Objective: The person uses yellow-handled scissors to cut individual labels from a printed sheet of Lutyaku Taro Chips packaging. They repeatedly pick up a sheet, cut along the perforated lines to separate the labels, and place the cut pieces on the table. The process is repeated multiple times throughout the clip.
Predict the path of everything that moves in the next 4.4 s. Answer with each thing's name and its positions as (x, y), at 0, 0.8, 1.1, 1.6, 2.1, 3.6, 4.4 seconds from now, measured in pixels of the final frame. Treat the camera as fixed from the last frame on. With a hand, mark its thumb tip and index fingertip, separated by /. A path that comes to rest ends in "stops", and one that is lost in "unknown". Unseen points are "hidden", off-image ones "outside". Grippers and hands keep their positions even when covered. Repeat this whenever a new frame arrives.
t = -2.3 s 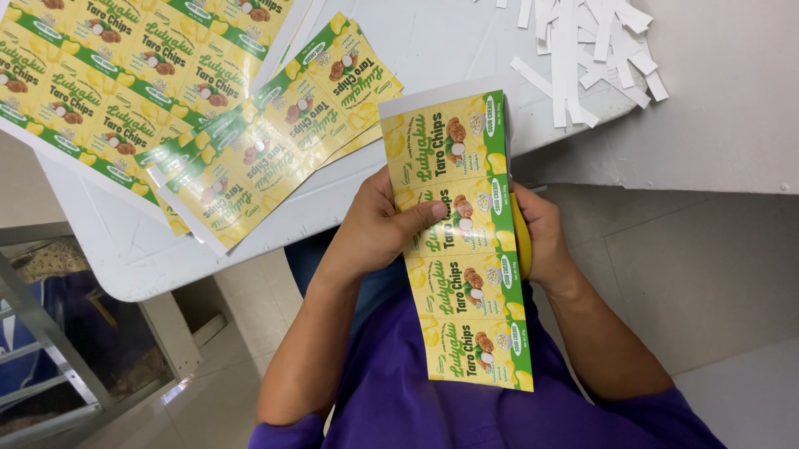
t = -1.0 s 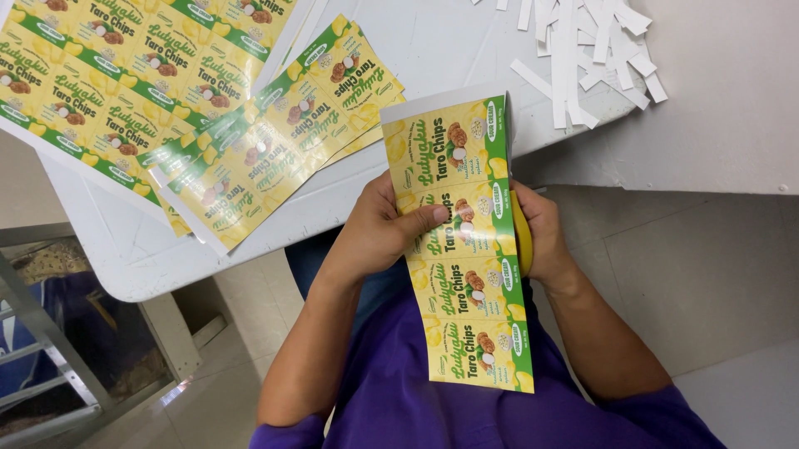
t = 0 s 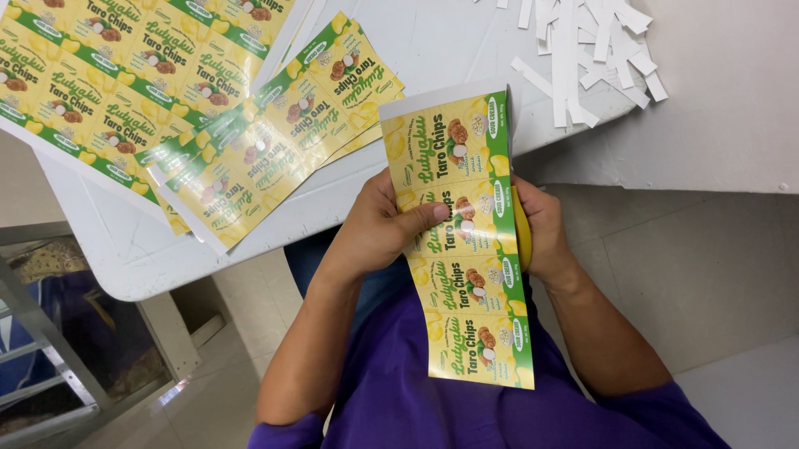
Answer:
yellow-handled scissors: (518, 210) (519, 206) (516, 198) (525, 132) (562, 59) (542, 105) (477, 152)
strip of four taro chips labels: (463, 238) (463, 236) (461, 235) (461, 189) (347, 136) (414, 191) (283, 105)
left hand: (459, 210)/(450, 187) (459, 208)/(452, 186) (456, 206)/(448, 183) (458, 160)/(447, 124) (329, 123)/(311, 90) (432, 183)/(431, 131) (312, 147)/(312, 148)
right hand: (473, 217)/(475, 196) (474, 222)/(476, 194) (472, 224)/(475, 198) (467, 142)/(480, 126) (511, 97)/(545, 70) (494, 141)/(522, 95) (446, 179)/(475, 141)

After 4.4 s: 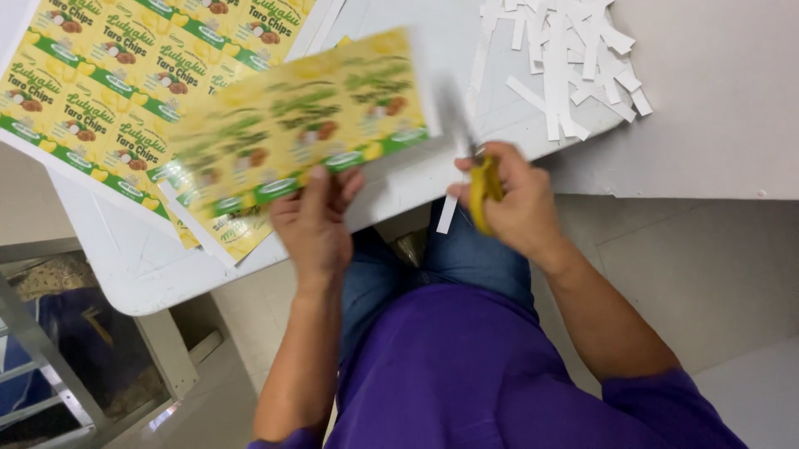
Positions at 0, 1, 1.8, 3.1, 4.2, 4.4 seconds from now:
yellow-handled scissors: (478, 168) (454, 233) (502, 201) (493, 193) stops
strip of four taro chips labels: (293, 127) (207, 129) (267, 103) (300, 123) stops
long white paper offcut: (474, 94) (489, 101) (530, 95) stops
left hand: (321, 166)/(320, 167) (270, 158)/(269, 153) (327, 138)/(329, 132) (354, 157)/(354, 151) stops
right hand: (449, 194)/(475, 158) (459, 227)/(449, 215) (498, 230)/(467, 183) (490, 222)/(455, 176) (482, 227)/(457, 184) (483, 227)/(458, 184)

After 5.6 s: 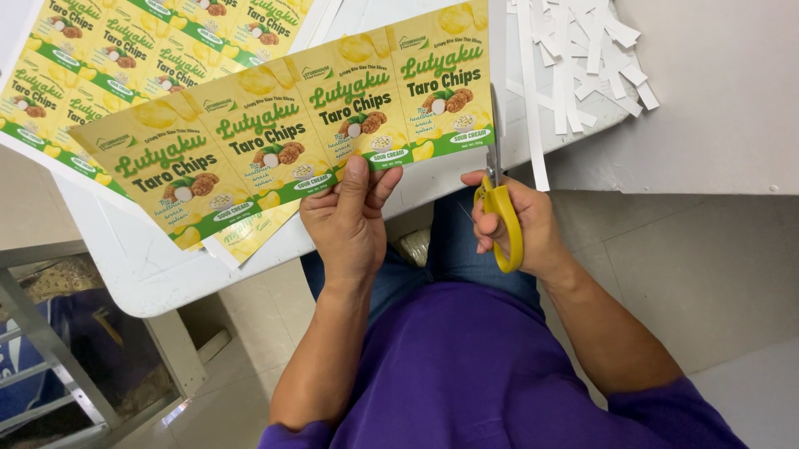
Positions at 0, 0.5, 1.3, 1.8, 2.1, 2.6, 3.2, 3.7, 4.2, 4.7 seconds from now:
yellow-handled scissors: (496, 190) (506, 188) (507, 187) (515, 189) (518, 184) (517, 185) (519, 176) (520, 170) (528, 159) (562, 134)
strip of four taro chips labels: (303, 126) (324, 135) (327, 136) (341, 145) (345, 148) (344, 149) (345, 146) (346, 143) (364, 125) (241, 141)
left hand: (357, 161)/(357, 153) (367, 176)/(365, 168) (371, 179)/(370, 172) (378, 184)/(377, 177) (383, 187)/(380, 176) (383, 187)/(380, 177) (382, 186)/(382, 177) (382, 182)/(382, 173) (394, 164)/(396, 158) (304, 153)/(299, 146)
right hand: (477, 224)/(464, 185) (494, 219)/(475, 206) (486, 217)/(486, 210) (507, 217)/(484, 217) (504, 216)/(488, 212) (499, 215)/(491, 210) (502, 205)/(490, 199) (497, 202)/(492, 192) (511, 170)/(505, 178) (564, 129)/(520, 138)

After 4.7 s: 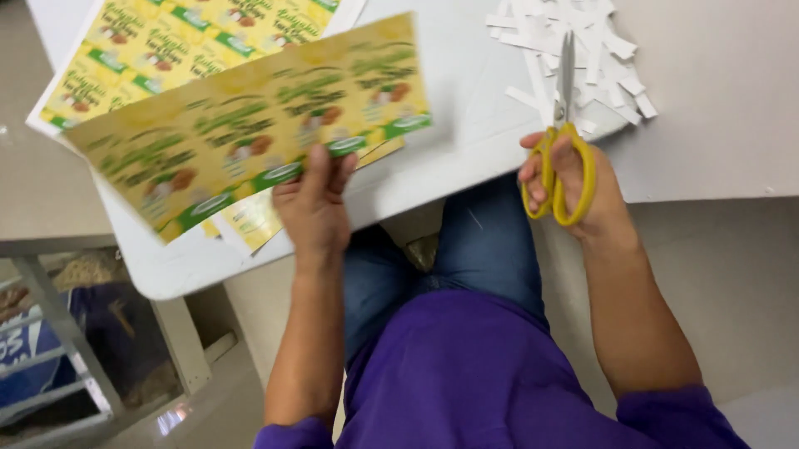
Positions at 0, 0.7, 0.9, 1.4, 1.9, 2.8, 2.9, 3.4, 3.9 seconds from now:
yellow-handled scissors: (561, 135) (538, 78) (580, 92) (543, 57) (410, 85) (483, 69) (485, 71) (484, 77) (485, 86)
strip of four taro chips labels: (262, 125) (49, 342) (39, 364) (157, 234) (96, 268) (249, 120) stops
strip of four taro chips labels: (256, 222) (256, 222) (256, 222) (256, 222) (256, 222) (256, 222) (256, 222) (255, 221) (231, 299)
left hand: (318, 148)/(314, 142) (118, 329)/(113, 312) (104, 353)/(105, 337) (207, 268)/(173, 253) (117, 312)/(82, 296) (282, 215)/(219, 207) (274, 229)/(195, 230) (225, 226)/(209, 232) (153, 263)/(160, 265)
right hand: (562, 129)/(522, 140) (497, 76)/(510, 89) (558, 39)/(565, 53) (498, 71)/(524, 57) (392, 128)/(427, 84) (452, 94)/(466, 87) (455, 93)/(467, 89) (452, 96)/(467, 96) (454, 102)/(467, 97)

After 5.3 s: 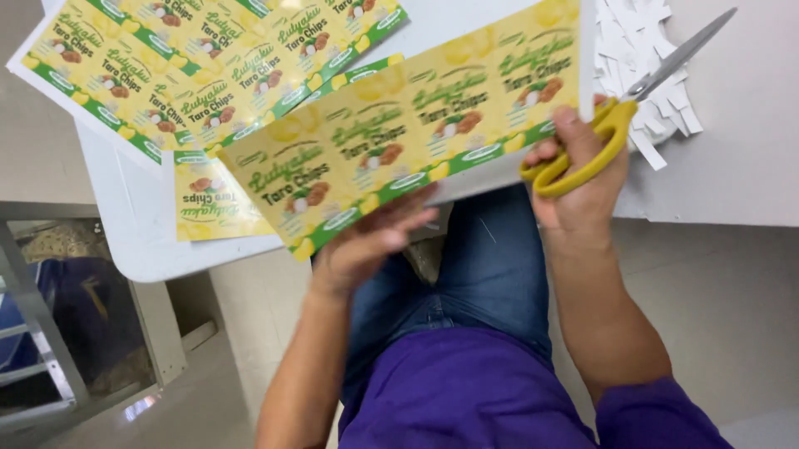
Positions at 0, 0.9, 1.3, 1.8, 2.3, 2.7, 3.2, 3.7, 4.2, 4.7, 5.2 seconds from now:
yellow-handled scissors: (614, 115) (524, 232) (522, 220) (522, 220) (520, 214) (518, 214) (518, 214) (516, 215) (519, 203) (508, 192) (505, 192)
strip of four taro chips labels: (406, 125) (325, 174) (323, 171) (323, 169) (318, 169) (317, 167) (317, 167) (316, 167) (322, 184) (314, 182) (312, 183)
left hand: (406, 241)/(410, 179) (401, 180)/(398, 168) (400, 177)/(397, 165) (400, 176)/(396, 162) (398, 180)/(396, 164) (394, 174)/(391, 159) (394, 172)/(390, 160) (393, 173)/(391, 158) (399, 188)/(395, 175) (389, 185)/(384, 171) (387, 183)/(382, 169)
right hand: (562, 114)/(594, 105) (522, 272)/(486, 216) (523, 260)/(482, 207) (524, 258)/(481, 205) (517, 254)/(480, 204) (513, 253)/(479, 208) (510, 252)/(478, 209) (505, 253)/(480, 212) (512, 240)/(480, 217) (495, 232)/(484, 222) (486, 228)/(482, 215)

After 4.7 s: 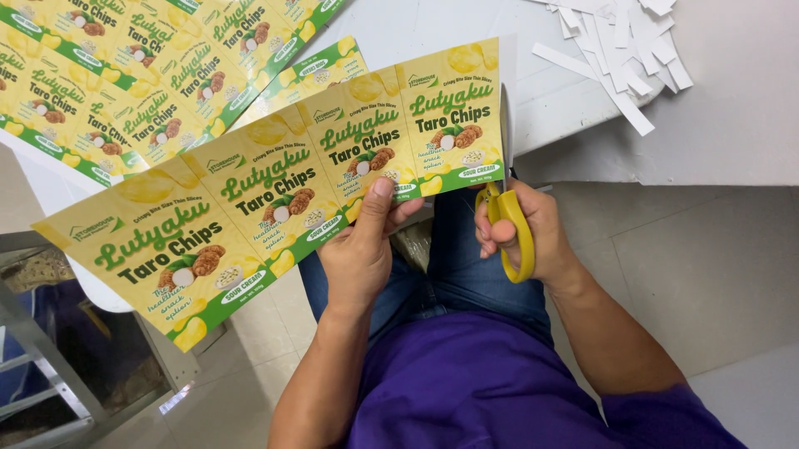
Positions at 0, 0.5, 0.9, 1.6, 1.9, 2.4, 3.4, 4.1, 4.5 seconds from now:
yellow-handled scissors: (508, 195) (505, 193) (507, 187) (503, 182) (504, 178) (509, 150) (586, 161) (506, 144) (438, 94)
strip of four taro chips labels: (306, 178) (305, 180) (312, 194) (309, 192) (313, 192) (325, 170) (383, 143) (308, 159) (220, 120)
left hand: (385, 187)/(379, 171) (383, 186)/(378, 169) (386, 192)/(381, 174) (383, 191)/(379, 174) (386, 193)/(381, 176) (393, 181)/(394, 172) (435, 164)/(433, 160) (321, 198)/(347, 210) (251, 170)/(273, 178)
right hand: (494, 239)/(482, 222) (485, 233)/(481, 215) (496, 225)/(474, 210) (482, 220)/(477, 206) (490, 214)/(475, 201) (494, 182)/(488, 181) (523, 185)/(551, 143) (449, 182)/(473, 137) (385, 135)/(403, 96)

